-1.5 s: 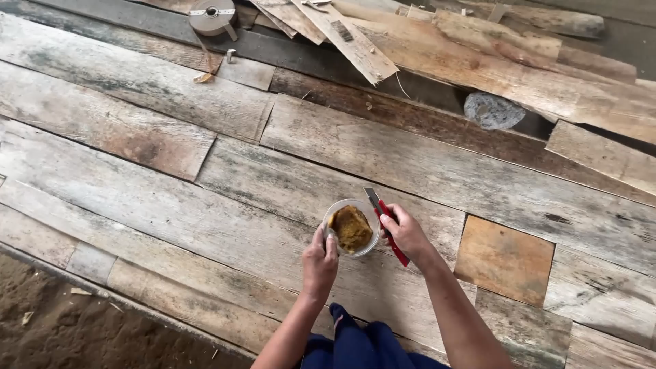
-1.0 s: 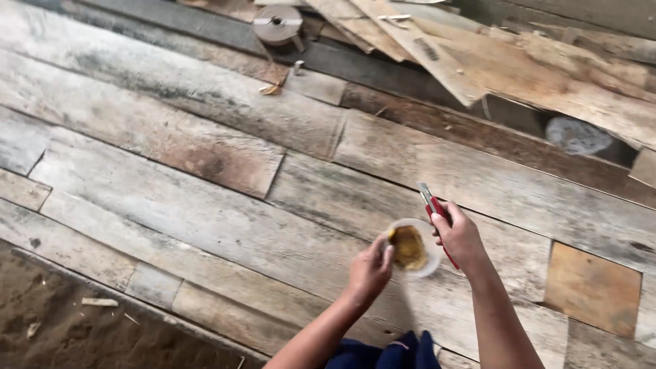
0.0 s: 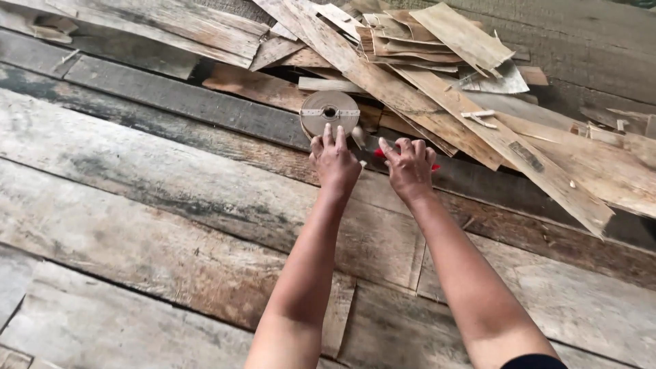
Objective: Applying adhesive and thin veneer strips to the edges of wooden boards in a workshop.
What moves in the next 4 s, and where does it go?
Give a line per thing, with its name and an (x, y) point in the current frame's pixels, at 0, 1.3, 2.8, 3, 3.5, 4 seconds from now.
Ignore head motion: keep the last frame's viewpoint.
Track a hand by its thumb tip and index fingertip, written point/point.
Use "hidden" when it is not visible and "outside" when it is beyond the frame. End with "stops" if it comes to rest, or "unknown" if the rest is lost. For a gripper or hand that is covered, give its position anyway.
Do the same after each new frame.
red utility knife: (402, 158) (400, 174) stops
roll of brown veneer tape: (329, 115) (371, 289) outside outside hidden hidden
left hand: (350, 156)/(341, 130) (336, 334)/(356, 294) outside outside outside outside
right hand: (390, 162)/(381, 143) (394, 238)/(369, 227) outside outside outside outside

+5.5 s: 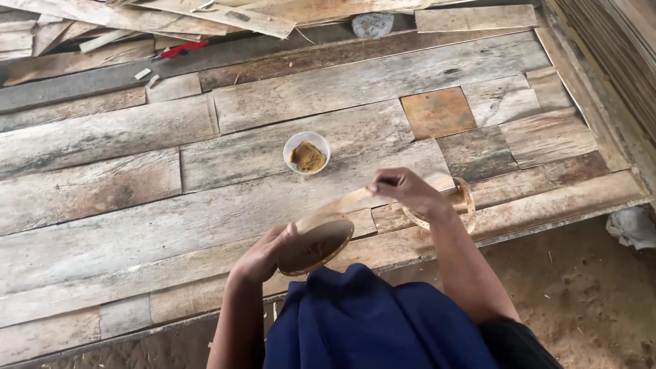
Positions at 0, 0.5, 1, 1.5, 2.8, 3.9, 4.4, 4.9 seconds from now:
roll of brown veneer tape: (316, 247) (302, 239) (308, 254) (295, 248) (254, 270) (272, 260) (318, 233) (287, 196)
long perforated tape strip: (451, 205) (443, 198) (437, 182) (454, 174) (439, 167) (424, 187) (443, 182) (456, 190)
left hand: (292, 227)/(312, 241) (282, 226)/(304, 237) (316, 230)/(326, 250) (283, 233)/(305, 235) (275, 241)/(299, 249) (297, 236)/(312, 245) (333, 237)/(341, 237) (304, 215)/(303, 200)
right hand: (371, 187)/(377, 197) (468, 154)/(473, 149) (364, 214)/(368, 219) (449, 143)/(459, 140) (446, 134)/(453, 125) (394, 168)/(399, 168) (342, 231)/(353, 237) (366, 159)/(367, 171)

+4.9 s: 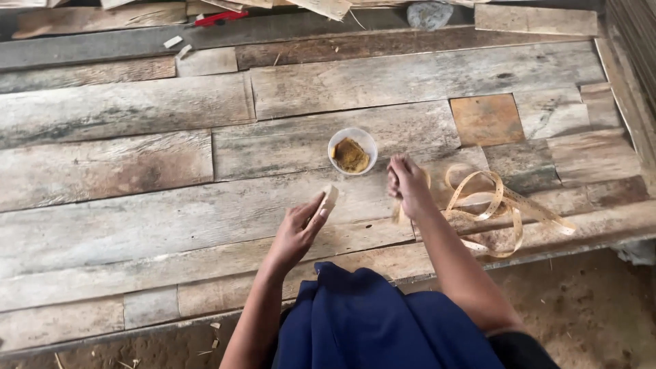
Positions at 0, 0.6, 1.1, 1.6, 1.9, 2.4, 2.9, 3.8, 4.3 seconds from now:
clear plastic cup with yellow sponge: (352, 151) (368, 153) (504, 131) (510, 148) (487, 146) stops
roll of brown veneer tape: (325, 205) (299, 187) (347, 146) (354, 155) stops
long perforated tape strip: (484, 207) (454, 207) (431, 191) (467, 191) (465, 182) (454, 180) (471, 177) (436, 190) (426, 189)
left hand: (327, 215)/(324, 195) (322, 220)/(316, 188) (341, 183)/(344, 152) (448, 180)/(446, 157) (518, 196)/(512, 175) (499, 167)/(495, 167) (505, 163)/(503, 172) (471, 170)/(477, 178) (459, 168)/(467, 179)
right hand: (393, 157)/(391, 169) (381, 174)/(384, 172) (503, 152)/(510, 154) (521, 157)/(509, 160) (550, 149)/(547, 143) (533, 143)/(525, 150) (542, 103)/(537, 107) (513, 82)/(517, 85) (479, 159)/(465, 146)

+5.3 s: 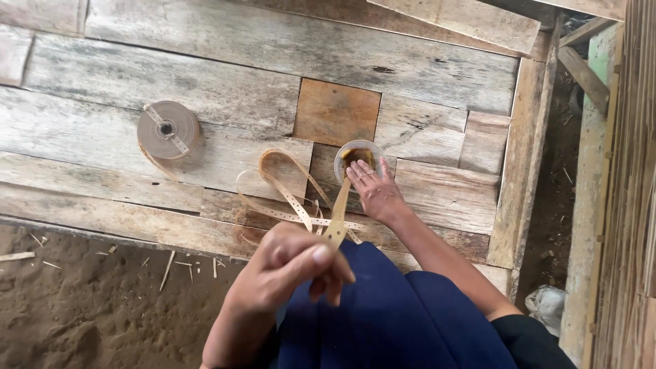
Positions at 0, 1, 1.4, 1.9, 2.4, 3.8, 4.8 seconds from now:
long perforated tape strip: (302, 210) (325, 224) (325, 221) (335, 221) (336, 229) (348, 227) (325, 220)
left hand: (330, 255)/(344, 282) (386, 267)/(385, 268) (388, 265)/(383, 262) (453, 258)/(453, 245) (472, 242)/(479, 217) (464, 277)/(476, 256) (453, 277)/(467, 263)
right hand: (365, 190)/(349, 168) (528, 181)/(529, 168) (567, 246)/(552, 240) (502, 278)/(495, 281) (489, 278)/(480, 280) (484, 279)/(475, 284) (491, 284)/(484, 284)

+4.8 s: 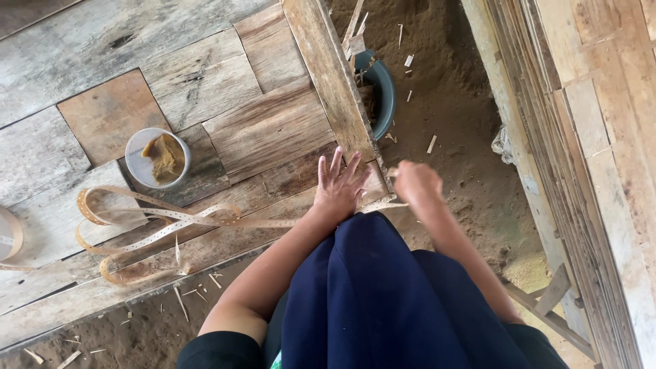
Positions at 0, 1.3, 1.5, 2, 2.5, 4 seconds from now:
long perforated tape strip: (182, 219) (183, 222) (183, 222) (175, 225) (168, 219) (172, 211)
left hand: (361, 192)/(369, 171) (348, 173)/(376, 153) (343, 179)/(379, 159) (360, 172)/(380, 162) (360, 188)/(380, 177) (408, 145)/(422, 121)
right hand: (403, 178)/(402, 180) (371, 172)/(366, 177) (371, 173)/(366, 178) (372, 177)/(369, 182) (369, 190)/(367, 198) (408, 189)/(397, 186)

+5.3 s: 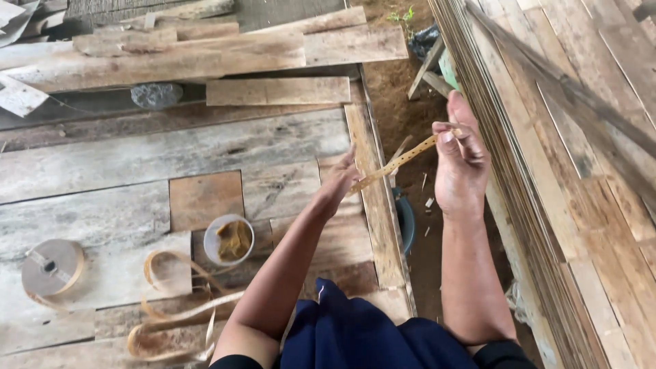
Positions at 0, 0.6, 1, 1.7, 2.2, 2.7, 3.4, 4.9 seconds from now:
long perforated tape strip: (200, 303) (328, 154) (316, 178) (321, 189) (328, 187) (329, 190) (317, 142) (266, 206)
left hand: (358, 170)/(356, 143) (343, 111)/(334, 94) (314, 129)/(313, 111) (323, 116)/(324, 107) (340, 130)/(343, 105) (349, 141)/(348, 114) (344, 132)/(352, 122) (338, 126)/(336, 125)
right hand: (445, 131)/(434, 125) (354, 105)/(345, 117) (344, 109)/(343, 115) (346, 112)/(345, 119) (348, 119)/(346, 127) (352, 120)/(352, 131) (349, 89)/(353, 87) (350, 115)/(368, 97)

